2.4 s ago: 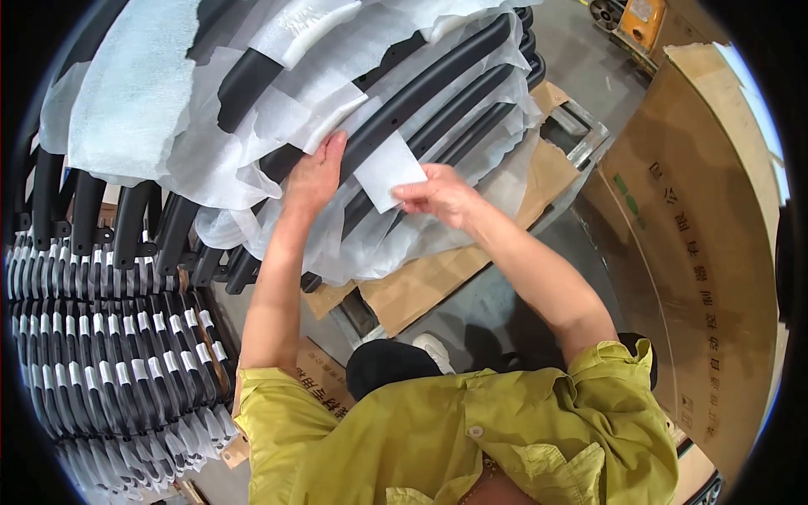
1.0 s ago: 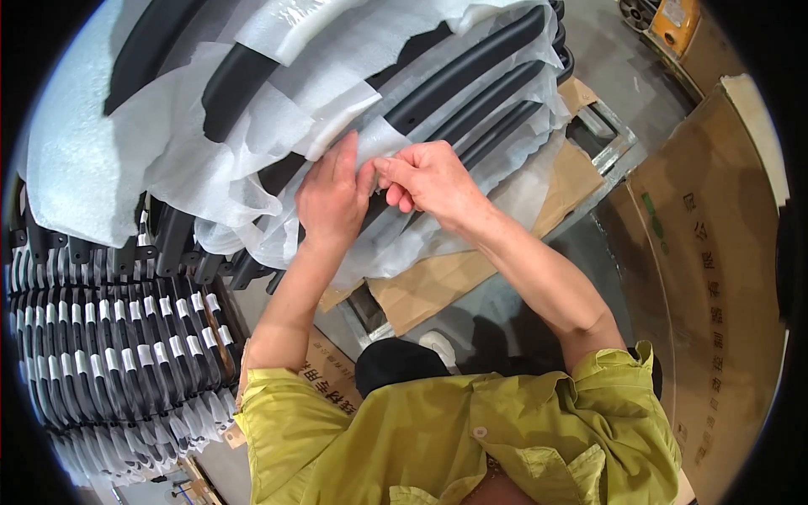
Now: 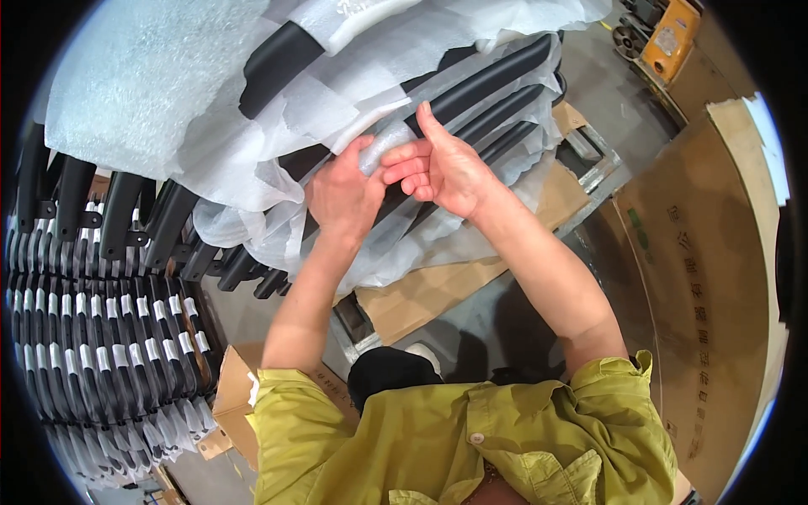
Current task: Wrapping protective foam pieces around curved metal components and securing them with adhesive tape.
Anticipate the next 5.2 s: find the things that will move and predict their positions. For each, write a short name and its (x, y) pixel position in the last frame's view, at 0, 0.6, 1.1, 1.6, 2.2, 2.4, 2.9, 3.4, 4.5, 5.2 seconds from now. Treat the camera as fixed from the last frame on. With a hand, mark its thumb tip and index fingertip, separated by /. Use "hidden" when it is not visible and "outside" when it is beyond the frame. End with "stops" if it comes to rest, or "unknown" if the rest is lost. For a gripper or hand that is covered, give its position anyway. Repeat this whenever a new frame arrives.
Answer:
white foam piece: (389, 141) (406, 154) (389, 157) stops
white foam piece: hidden hidden hidden hidden (504, 134) (494, 125) (495, 124) (498, 121) (510, 70) (531, 73)
left hand: (388, 165)/(365, 140) (365, 130)/(350, 128) (353, 139)/(351, 122) (368, 148)/(377, 123) (461, 97)/(445, 87) (477, 65)/(452, 63) (471, 65)/(452, 62) (476, 67)/(458, 61) (481, 94)/(480, 62) (501, 62)/(483, 68)
right hand: (426, 104)/(394, 164) (509, 338)/(545, 328) unknown

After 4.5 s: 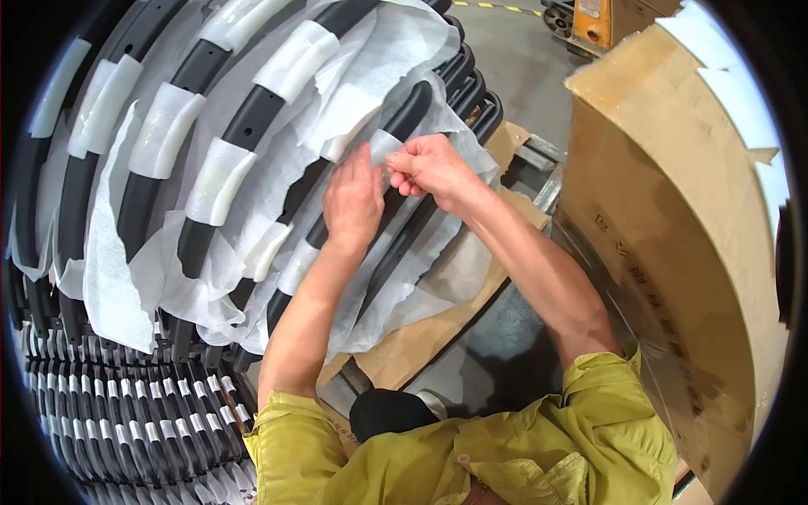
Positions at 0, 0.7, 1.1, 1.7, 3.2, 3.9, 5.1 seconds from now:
white foam piece: hidden hidden hidden hidden (676, 501) (386, 286) (351, 272)
left hand: (379, 173)/(366, 145) (386, 135)/(380, 143) (369, 144)/(368, 129) (387, 161)/(369, 130) (405, 159)/(382, 152) (345, 270)/(336, 255) (353, 287)/(342, 280)
right hand: (388, 160)/(396, 174) (401, 132)/(399, 167) (447, 124)/(493, 87) unknown

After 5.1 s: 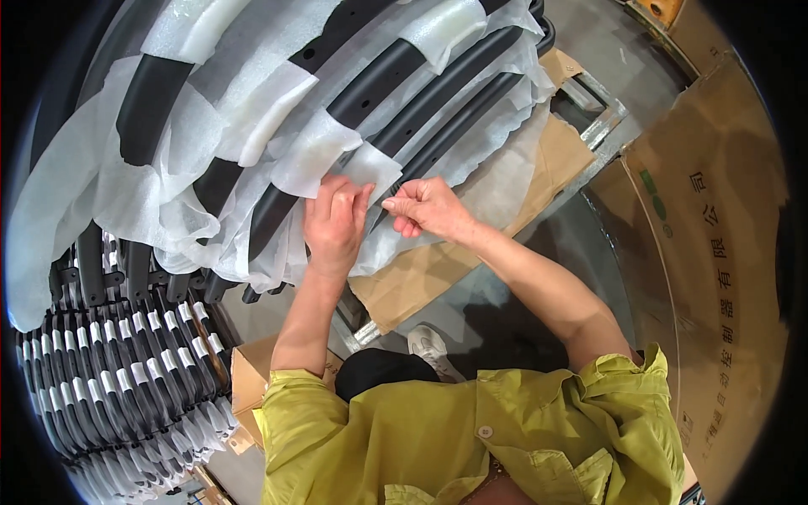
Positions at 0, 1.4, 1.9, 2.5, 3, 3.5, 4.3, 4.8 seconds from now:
white foam piece: hidden hidden hidden hidden (593, 245) (487, 135) (457, 114) (455, 82)
left hand: (369, 191)/(357, 180) (357, 160)/(341, 152) (353, 157)/(343, 149) (320, 169)/(318, 159) (346, 175)/(347, 164) (457, 91)/(431, 82) (444, 79)/(426, 78) (460, 102)/(451, 88)
right hand: (388, 202)/(398, 215) (471, 242)/(506, 240) unknown

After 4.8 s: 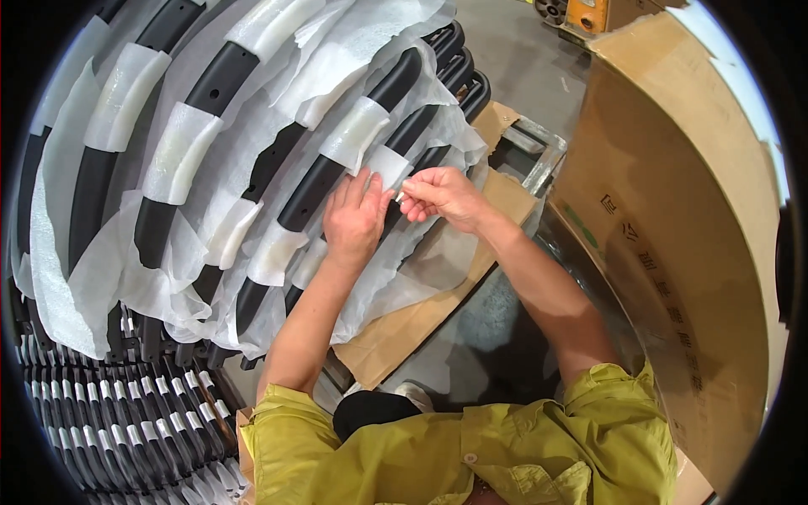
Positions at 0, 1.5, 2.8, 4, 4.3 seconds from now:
white foam piece: (385, 167) (388, 169) hidden (369, 191) (369, 191)
white foam piece: hidden hidden hidden (423, 199) (379, 203)
left hand: (384, 189)/(375, 178) (376, 187)/(365, 157) (367, 174)/(363, 178) (395, 177)/(376, 168) (375, 223)/(366, 204)
right hand: (405, 183)/(405, 198) (407, 187)/(415, 201) (323, 206)/(336, 223) unknown

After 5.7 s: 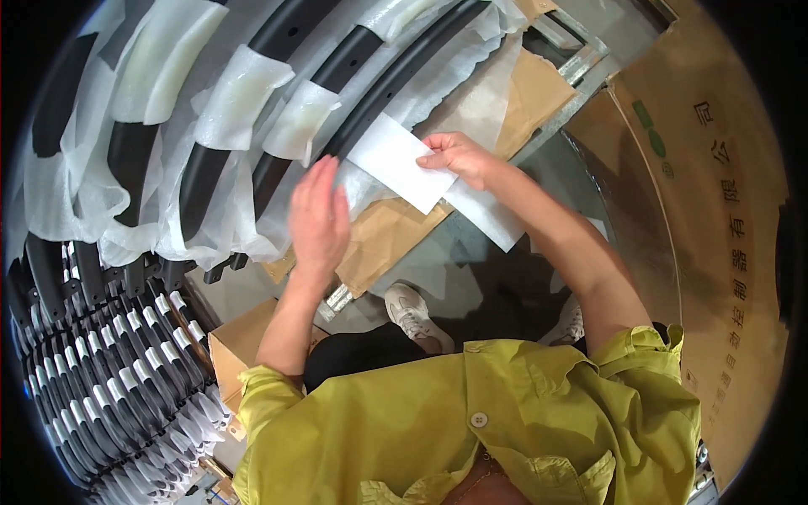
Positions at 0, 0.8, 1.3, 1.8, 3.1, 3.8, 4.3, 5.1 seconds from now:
white foam piece: (400, 162) (397, 220) (390, 310) (375, 194) (363, 165) (347, 153) (320, 171) (332, 153)
white foam piece: (489, 211) (530, 220) (527, 213) (495, 255) stops
left hand: (343, 191)/(333, 161) (422, 226)/(427, 212) (411, 299)/(418, 270) (388, 214)/(390, 205) (313, 160)/(307, 152) (336, 162)/(323, 146) (337, 178)/(313, 147) (358, 177)/(345, 145)
right hand: (416, 161)/(411, 156) (456, 142)/(460, 152) (467, 171)/(456, 164) (437, 175)/(428, 187) (395, 203)/(397, 206) (376, 195)/(383, 203) (310, 137)/(315, 159) (411, 54)/(367, 74)

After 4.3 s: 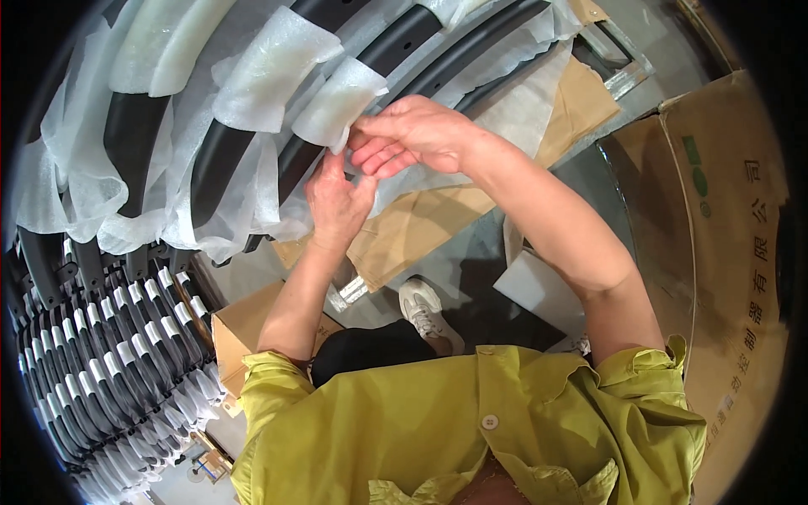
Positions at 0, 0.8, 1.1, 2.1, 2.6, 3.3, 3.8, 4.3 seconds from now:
white foam piece: (357, 158) (376, 140) stops
white foam piece: (540, 290) (540, 290) (540, 290) (485, 287) (476, 286) (457, 283) (483, 242) (532, 176)
white foam piece: (513, 237) (513, 237) (513, 237) (514, 259) (536, 221) (548, 283) (537, 290) (537, 290)
left hand: (372, 167)/(350, 130) (400, 170)/(390, 134) (555, 264)/(588, 240) (470, 269)/(483, 245) (478, 259)/(481, 241) (462, 255)/(470, 230) (463, 246)/(463, 231) (493, 141)/(487, 113)
right hand: (352, 121)/(352, 144) (509, 54)/(447, 64) (453, 149)/(402, 167) (542, 290)/(531, 200) (547, 219)/(540, 208) (544, 269)/(546, 267) (528, 222)/(526, 217) (540, 176)/(531, 166)

